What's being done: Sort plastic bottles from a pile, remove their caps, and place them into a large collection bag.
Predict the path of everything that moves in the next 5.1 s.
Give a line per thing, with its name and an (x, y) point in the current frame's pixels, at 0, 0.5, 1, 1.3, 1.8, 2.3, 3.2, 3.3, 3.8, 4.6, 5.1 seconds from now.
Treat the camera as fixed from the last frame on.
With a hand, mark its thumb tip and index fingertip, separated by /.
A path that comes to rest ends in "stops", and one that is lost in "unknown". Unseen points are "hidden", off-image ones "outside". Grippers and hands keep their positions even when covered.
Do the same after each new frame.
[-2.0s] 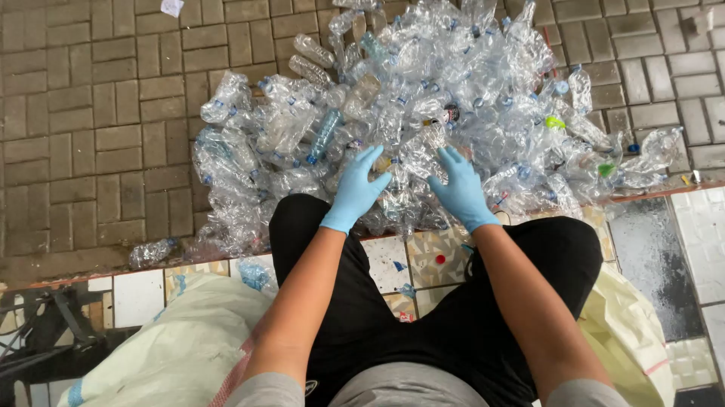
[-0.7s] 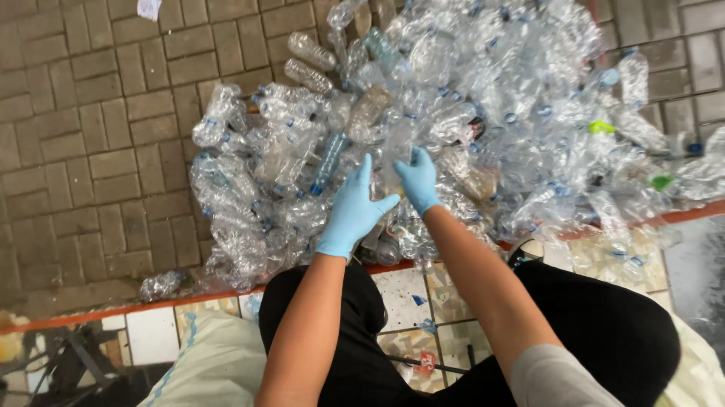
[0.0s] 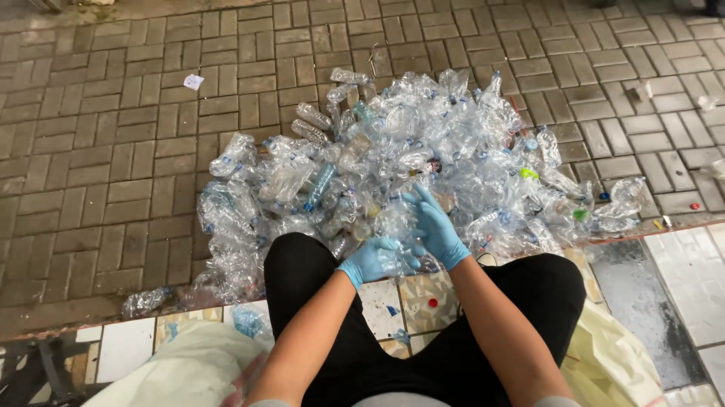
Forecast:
clear plastic bottle with blue neck ring: (400, 226) (404, 266) (410, 275) (410, 279) (404, 260) (400, 262) (419, 312) (421, 311) (421, 247) (384, 168) (94, 401)
left hand: (391, 244)/(415, 240) (386, 263)/(423, 272) (404, 278)/(422, 287) (416, 280)/(426, 287) (422, 278)/(416, 265) (422, 279)/(417, 267) (390, 322)/(436, 324) (403, 336)/(438, 324) (435, 270)/(431, 266) (397, 186)/(385, 163) outside
right hand: (423, 204)/(417, 182) (414, 238)/(397, 220) (413, 243)/(401, 229) (402, 259)/(397, 241) (394, 252)/(396, 236) (384, 250)/(389, 235) (431, 292)/(424, 284) (431, 289)/(424, 278) (406, 239)/(412, 229) (372, 167)/(383, 153) outside

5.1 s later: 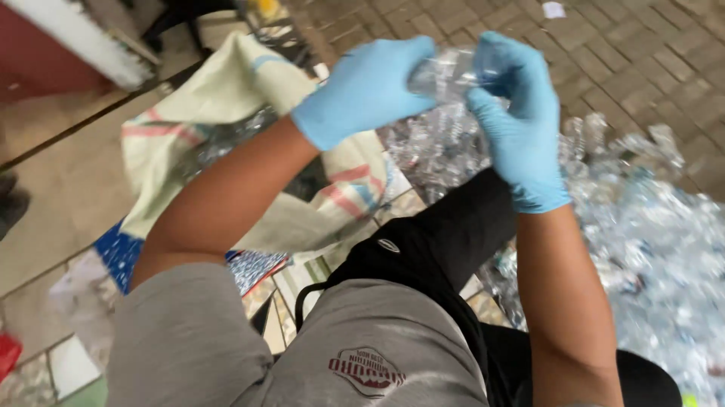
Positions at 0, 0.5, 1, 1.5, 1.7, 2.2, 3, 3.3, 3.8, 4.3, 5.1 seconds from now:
clear plastic bottle with blue neck ring: (449, 75) (203, 99) hidden hidden hidden hidden hidden hidden hidden hidden hidden
clear plastic bottle with blue neck ring: hidden hidden hidden hidden hidden (497, 265) (557, 247) (600, 264) (575, 265) (584, 263) (581, 263)
left hand: (439, 102)/(419, 63) (209, 128)/(183, 78) (262, 65)/(254, 13) (550, 142)/(559, 139) (569, 187)/(570, 188) (533, 231)/(529, 227) (552, 264)/(563, 238) (549, 259)/(594, 271) (545, 296)/(556, 290) (567, 278)/(566, 281) (565, 287)/(555, 278)
right hand: (473, 99)/(492, 46) (424, 128)/(412, 85) (573, 137)/(575, 108) (580, 251)/(576, 245) (516, 270)/(509, 268) (483, 259)/(495, 272) (585, 232)/(583, 224) (656, 271)/(651, 229) (589, 236)/(600, 245) (626, 228)/(613, 235) (617, 246)/(626, 244)

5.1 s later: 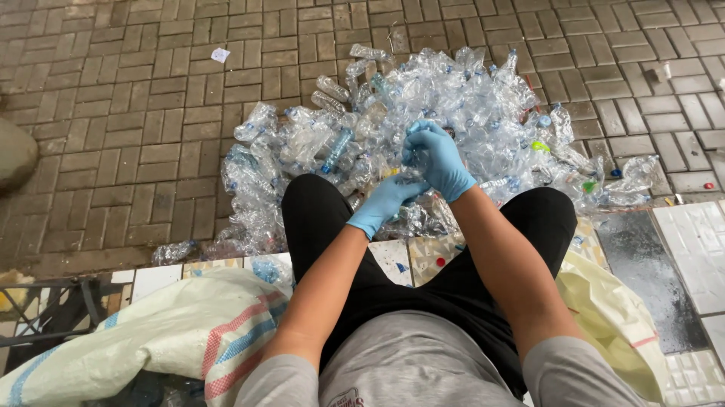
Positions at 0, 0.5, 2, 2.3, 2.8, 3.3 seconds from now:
clear plastic bottle with blue neck ring: (415, 165) (412, 168) (417, 172) (414, 167) (407, 172) (395, 155)
left hand: (429, 187)/(421, 189) (426, 190)/(414, 180) (428, 189)/(424, 185) (425, 183)/(420, 178) (424, 186)/(418, 180) (403, 171)/(400, 166)
right hand: (411, 135)/(413, 128) (399, 143)/(404, 132) (401, 155)/(411, 156) (401, 150)/(406, 149) (398, 158)/(398, 151) (387, 138)/(387, 118)

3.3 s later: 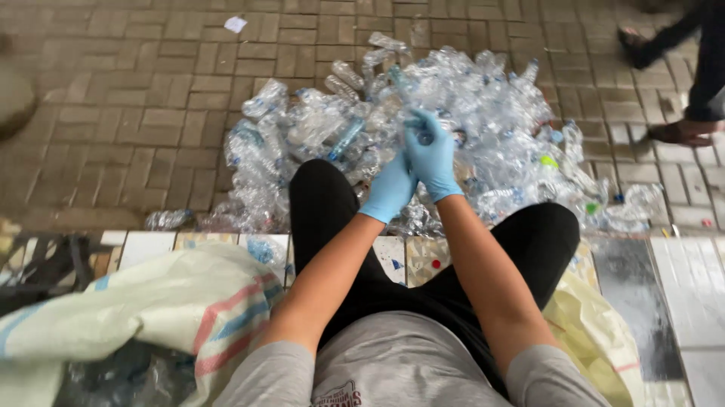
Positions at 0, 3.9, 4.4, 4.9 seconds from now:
right hand: (407, 133)/(409, 112) (394, 219)/(392, 217) (389, 217)/(387, 214) (398, 201)/(399, 200)

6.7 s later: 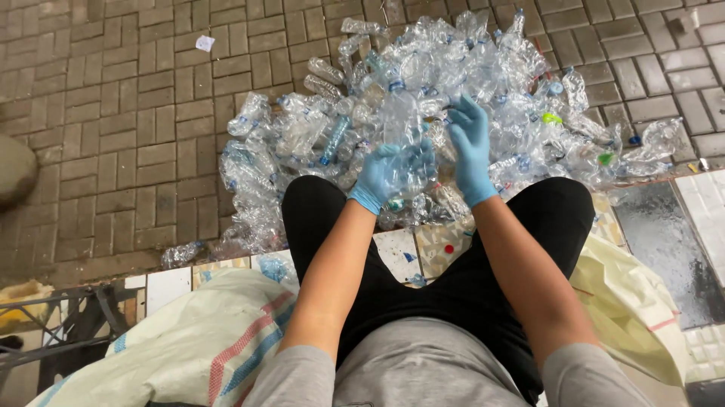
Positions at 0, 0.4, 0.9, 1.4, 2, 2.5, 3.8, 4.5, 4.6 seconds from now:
clear plastic bottle with blue neck ring: (402, 138) (416, 180) (413, 146) (423, 154) (415, 177) (421, 140) (417, 127) (427, 128) (427, 131)
left hand: (393, 147)/(414, 140) (399, 190)/(430, 183) (438, 167)/(428, 158) (441, 183)/(437, 174) (424, 187)/(421, 194) (444, 166)/(436, 158) (433, 149)/(422, 132) (429, 161)/(426, 146) (428, 162)/(426, 146)
right hand: (445, 128)/(453, 100) (431, 142)/(409, 129) (400, 135)/(405, 120) (416, 122)/(413, 116) (416, 126)/(422, 138) (412, 116)/(423, 115) (414, 106)/(417, 104) (430, 109)/(432, 109) (428, 105)/(432, 104)

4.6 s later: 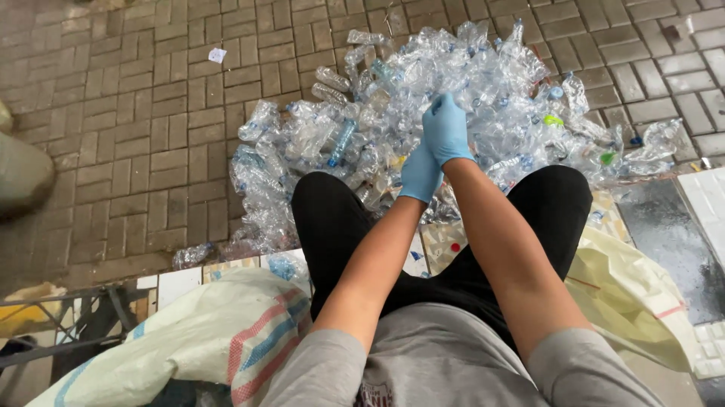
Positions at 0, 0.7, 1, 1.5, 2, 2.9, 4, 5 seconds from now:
clear plastic bottle with blue neck ring: (432, 133) (261, 137) (98, 342) outside hidden hidden hidden hidden
clear plastic bottle with blue neck ring: hidden hidden hidden hidden hidden (424, 241) (399, 194) (406, 215)
left hand: (434, 162)/(431, 147) (278, 153)/(262, 147) (118, 354)/(94, 354) outside (219, 230)/(191, 202) (401, 202)/(393, 190) (409, 220)/(415, 214) (403, 226)/(401, 226)
right hand: (432, 108)/(435, 107) (224, 120)/(219, 113) (121, 335)/(30, 319) (164, 255)/(108, 247) (361, 142)/(363, 137) (426, 226)/(435, 228) (409, 170)/(393, 151) (407, 190)/(409, 185)

